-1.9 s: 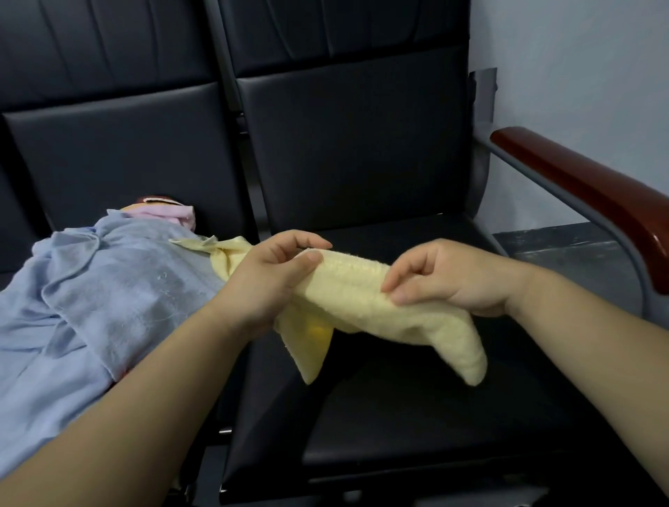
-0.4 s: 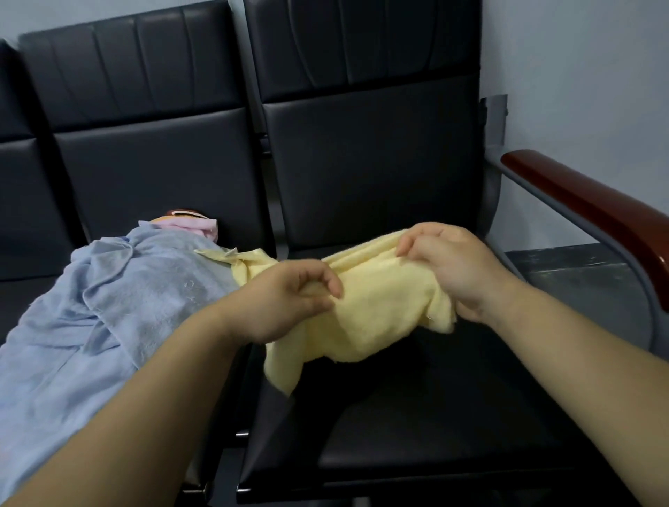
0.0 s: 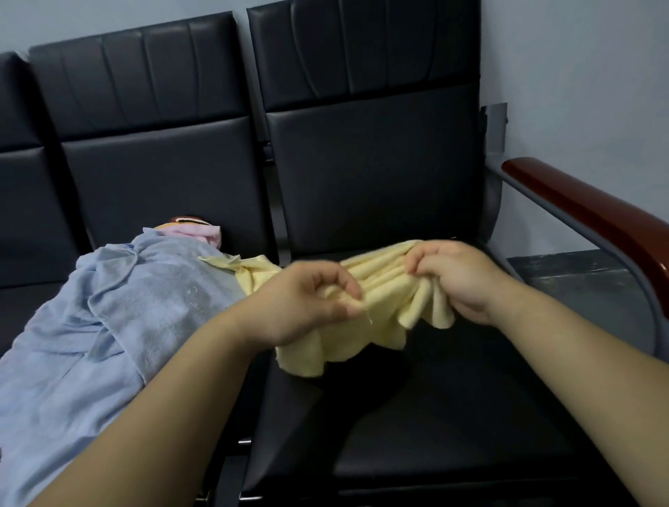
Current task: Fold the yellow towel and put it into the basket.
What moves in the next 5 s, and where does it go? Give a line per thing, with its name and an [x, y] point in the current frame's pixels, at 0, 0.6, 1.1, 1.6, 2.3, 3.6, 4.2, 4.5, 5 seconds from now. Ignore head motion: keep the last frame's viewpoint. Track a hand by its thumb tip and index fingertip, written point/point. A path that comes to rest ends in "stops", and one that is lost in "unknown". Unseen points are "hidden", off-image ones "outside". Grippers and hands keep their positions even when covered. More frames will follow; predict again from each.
yellow towel: [371, 308] [378, 296] [360, 318] [363, 302] [349, 395] [410, 371] [412, 412] [410, 405] [405, 385]
left hand: [359, 307]/[360, 297] [353, 321]/[358, 308] [329, 264]/[337, 265] [322, 305]/[333, 299] [277, 409]/[303, 393] [344, 364]/[371, 349] [335, 395]/[343, 386] [311, 326]/[316, 328] [303, 305]/[309, 305]
right hand: [412, 269]/[404, 277] [410, 260]/[398, 264] [397, 343]/[380, 326] [398, 262]/[390, 256] [415, 407]/[392, 401] [485, 368]/[456, 358] [478, 371]/[452, 359] [453, 339]/[445, 330] [445, 286]/[437, 275]

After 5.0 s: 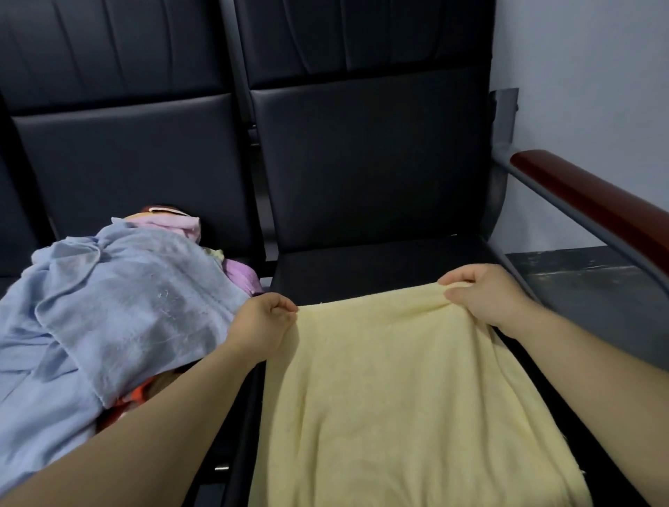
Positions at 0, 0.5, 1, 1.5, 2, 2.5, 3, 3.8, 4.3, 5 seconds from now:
yellow towel: [402, 402] [402, 399] [402, 399] [401, 393] [395, 396] [369, 381] [365, 194] [377, 364] [375, 368] [388, 361]
left hand: [291, 311]/[297, 311] [284, 310]/[293, 308] [282, 311]/[290, 313] [285, 304]/[289, 310] [267, 289]/[267, 292] [202, 255]/[214, 259] [156, 178]/[179, 174] [269, 341]/[272, 340] [269, 295]/[278, 293] [324, 319]/[322, 299]
right hand: [447, 292]/[439, 281] [462, 292]/[451, 289] [471, 299]/[457, 287] [474, 298]/[456, 290] [466, 299]/[457, 290] [475, 196]/[458, 190] [547, 116]/[529, 116] [482, 333]/[473, 328] [462, 285]/[450, 281] [461, 274]/[460, 263]

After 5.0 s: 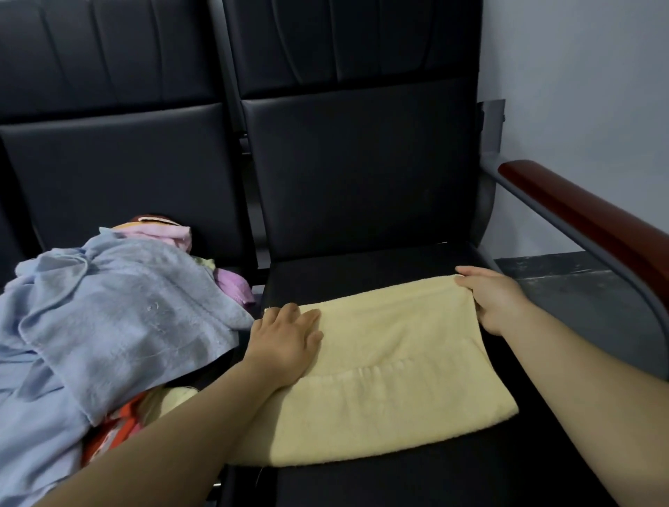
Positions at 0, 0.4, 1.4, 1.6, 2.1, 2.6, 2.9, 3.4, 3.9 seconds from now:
yellow towel: [382, 371] [371, 375] [363, 336] [369, 341] [376, 341] [370, 337] [370, 337] [361, 327] [375, 418]
left hand: [317, 329]/[315, 309] [316, 339]/[316, 338] [264, 288]/[266, 281] [291, 311]/[287, 294] [367, 339]/[355, 328] [363, 455]/[383, 426] [345, 392]/[359, 389] [303, 346]/[301, 346] [305, 353]/[307, 351]
right hand: [453, 283]/[452, 272] [446, 353]/[432, 336] [446, 263]/[444, 253] [434, 286]/[430, 269] [438, 350]/[424, 344] [422, 411]/[416, 395] [424, 411]/[419, 391] [416, 342]/[413, 331] [418, 340]/[413, 338]

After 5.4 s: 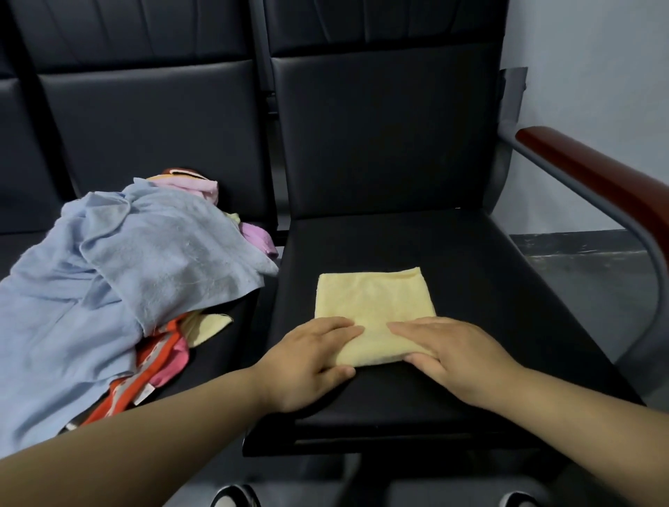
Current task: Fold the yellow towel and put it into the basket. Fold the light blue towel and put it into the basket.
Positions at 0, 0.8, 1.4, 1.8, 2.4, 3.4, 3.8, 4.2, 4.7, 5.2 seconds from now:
yellow towel: [374, 314] [375, 294] [375, 287] [374, 286] [393, 287] outside outside hidden hidden hidden
light blue striped towel: [172, 256] [172, 256] [172, 256] [172, 256] [172, 256] [172, 256] [172, 256] [172, 256] [172, 256] [187, 249]
left hand: [354, 366]/[363, 321] [333, 283]/[330, 265] [332, 286]/[343, 261] [340, 289]/[353, 279] [346, 302]/[359, 283] outside outside [461, 337]/[455, 299] [116, 293]/[94, 260] [140, 263]/[143, 253]
right hand: [404, 353]/[388, 319] [412, 298]/[407, 276] [402, 270]/[412, 265] [394, 277]/[390, 269] [420, 272]/[403, 253] outside outside [612, 346]/[599, 304] [213, 282]/[219, 246] [231, 267]/[246, 245]

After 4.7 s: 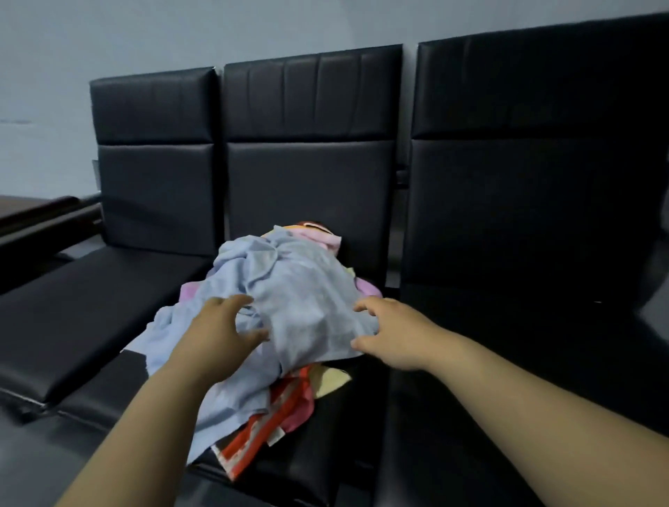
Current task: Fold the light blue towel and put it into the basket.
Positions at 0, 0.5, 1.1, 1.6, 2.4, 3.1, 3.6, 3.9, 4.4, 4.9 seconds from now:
light blue striped towel: [308, 298] [310, 297] [321, 299] [438, 311] [521, 369] [570, 370] [567, 382] [623, 375] [622, 441] [619, 424]
left hand: [270, 335]/[255, 301] [283, 309]/[285, 300] [287, 313]/[295, 306] [510, 369]/[511, 348] [460, 362]/[450, 337] [444, 388]/[450, 367] [453, 404]/[461, 399] [481, 384]/[492, 385] [540, 388]/[550, 380] [531, 399]/[542, 393]
right hand: [350, 342]/[353, 307] [346, 322]/[358, 301] [382, 284]/[376, 278] [567, 304]/[571, 297] [547, 362]/[558, 341] [512, 402]/[504, 371] [494, 444]/[482, 428] [564, 404]/[551, 396] [625, 377]/[614, 370] [652, 362]/[629, 364]

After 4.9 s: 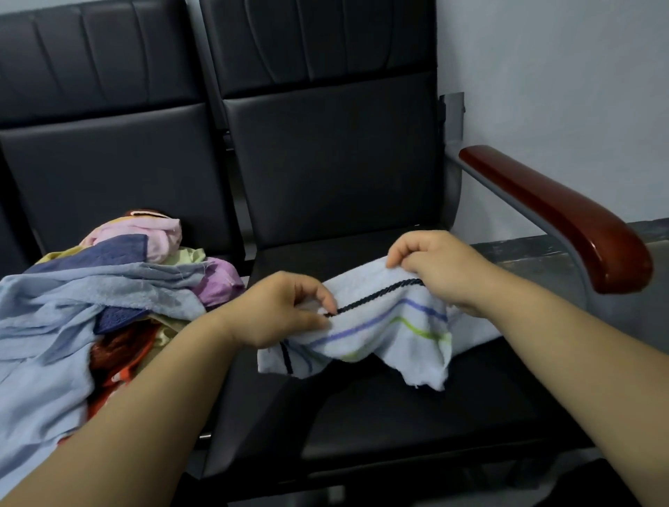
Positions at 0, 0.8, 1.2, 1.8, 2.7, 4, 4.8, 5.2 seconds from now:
light blue striped towel: [387, 319] [373, 308] [366, 284] [373, 228] [274, 190] [292, 209] [346, 399] [340, 390]
left hand: [327, 322]/[332, 314] [297, 254]/[307, 254] [310, 273]/[318, 276] [275, 207]/[286, 208] outside [202, 259]/[227, 244] [261, 352]/[268, 342] [238, 338]/[240, 330]
right hand: [407, 262]/[385, 269] [388, 314]/[377, 314] [377, 251]/[368, 255] [400, 176]/[375, 184] [392, 15]/outside [380, 219]/[351, 220] [373, 336]/[358, 325] [363, 298]/[356, 291]

